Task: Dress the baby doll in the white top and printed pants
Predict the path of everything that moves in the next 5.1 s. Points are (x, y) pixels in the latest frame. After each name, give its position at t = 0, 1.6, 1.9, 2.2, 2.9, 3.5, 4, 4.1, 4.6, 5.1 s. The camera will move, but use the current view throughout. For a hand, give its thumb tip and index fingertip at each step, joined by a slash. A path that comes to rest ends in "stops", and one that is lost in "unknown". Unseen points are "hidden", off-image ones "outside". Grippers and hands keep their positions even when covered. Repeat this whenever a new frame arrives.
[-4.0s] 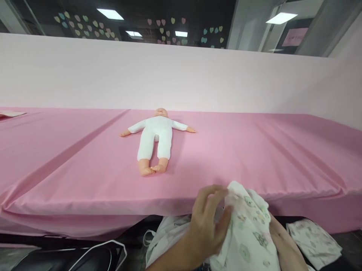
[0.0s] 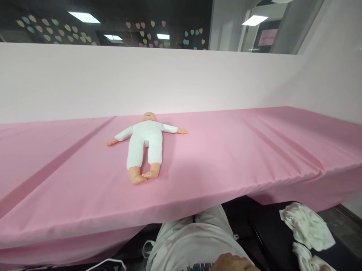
white baby top with faint print: hidden (254, 151) (255, 144) (230, 113) (186, 132) (188, 130) (186, 135) (184, 136) (186, 141) (184, 134)
printed baby pants: hidden (239, 156) (249, 152) stops

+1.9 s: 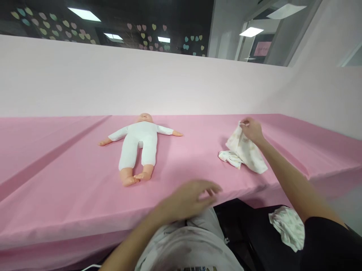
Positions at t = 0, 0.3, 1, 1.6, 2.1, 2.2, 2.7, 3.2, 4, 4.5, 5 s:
white baby top with faint print: (247, 148) (223, 119) (179, 135) (180, 132) (179, 138) (177, 139) (180, 143) (178, 137) (180, 133) (170, 135) (169, 138)
left hand: (219, 200)/(224, 195) (190, 112)/(192, 106) (186, 97)/(183, 102) (188, 96)/(182, 90) (187, 97)/(185, 99) (187, 102)/(185, 102) (180, 112)/(183, 108) (161, 104)/(165, 103) (159, 105)/(161, 105) (157, 105)/(158, 108) (174, 110)/(168, 114)
right hand: (242, 126)/(240, 125) (215, 89)/(219, 86) (189, 89)/(184, 91) (178, 92)/(184, 86) (182, 102)/(190, 96) (183, 110)/(187, 103) (187, 113)/(185, 113) (201, 124)/(195, 124) (202, 113)/(204, 110) (211, 119)/(209, 118) (175, 131)/(170, 127)

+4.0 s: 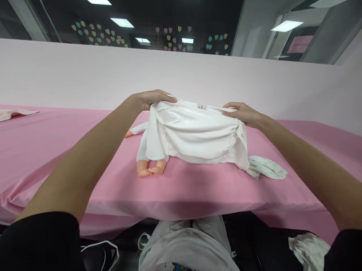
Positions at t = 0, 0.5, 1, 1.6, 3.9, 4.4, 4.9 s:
baby doll with white body: (146, 146) (146, 146) (146, 146) (146, 146) (146, 146) (157, 133) (154, 132)
white baby top with faint print: (196, 133) (186, 134) (185, 136) (180, 138) (200, 147) (197, 147) (206, 147)
left hand: (178, 103)/(179, 104) (176, 103)/(177, 107) (192, 109)/(186, 113) (186, 111)/(180, 113) (185, 138)/(183, 136) (156, 124)/(152, 126) (152, 126)/(149, 130)
right hand: (221, 114)/(223, 111) (230, 122)/(228, 120) (191, 131)/(186, 126) (187, 144)/(184, 139) (220, 138)/(215, 136) (208, 127)/(206, 126) (163, 126)/(165, 131)

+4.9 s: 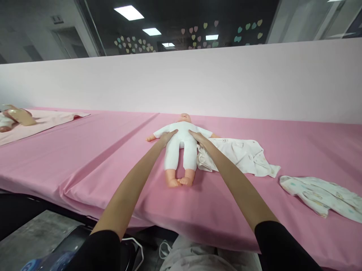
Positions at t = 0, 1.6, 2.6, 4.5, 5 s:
baby doll with white body: (182, 140) (241, 172) (234, 167) (240, 168) (242, 167)
white baby top with faint print: (238, 156) (238, 156) (203, 159) hidden (199, 153)
left hand: (177, 130)/(173, 133) (220, 146)/(213, 141) (197, 148)/(198, 148) unknown
right hand: (188, 130)/(189, 134) (237, 149)/(236, 143) (196, 142)/(193, 140) (205, 138)/(202, 134) (207, 139)/(204, 137)

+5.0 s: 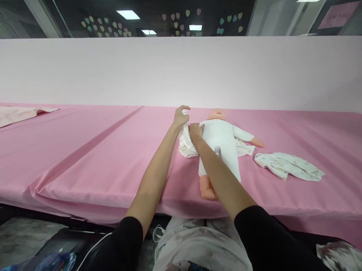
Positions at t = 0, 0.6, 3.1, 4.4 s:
baby doll with white body: (219, 141) (224, 140) (214, 142) (214, 146)
white baby top with faint print: (186, 142) (188, 142) (200, 138) (197, 132)
left hand: (187, 120)/(191, 110) (193, 125)/(194, 118) (214, 129)/(220, 113) (228, 137)/(233, 127)
right hand: (193, 128)/(191, 126) (195, 136)/(192, 129) (219, 134)/(218, 134) (222, 137)/(224, 139)

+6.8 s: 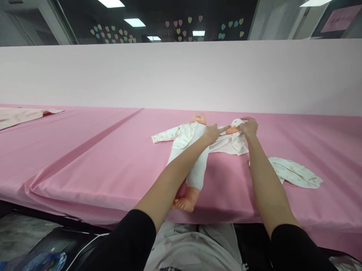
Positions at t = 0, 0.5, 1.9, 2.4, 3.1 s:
white baby top with faint print: (229, 144) (230, 143) (226, 143) (221, 142) (214, 144)
left hand: (217, 132)/(228, 126) (218, 133)/(230, 128) (224, 133)/(227, 131) unknown
right hand: (242, 128)/(240, 120) (238, 129)/(240, 119) (231, 129)/(232, 124) (215, 128)/(215, 126) (209, 127)/(211, 130)

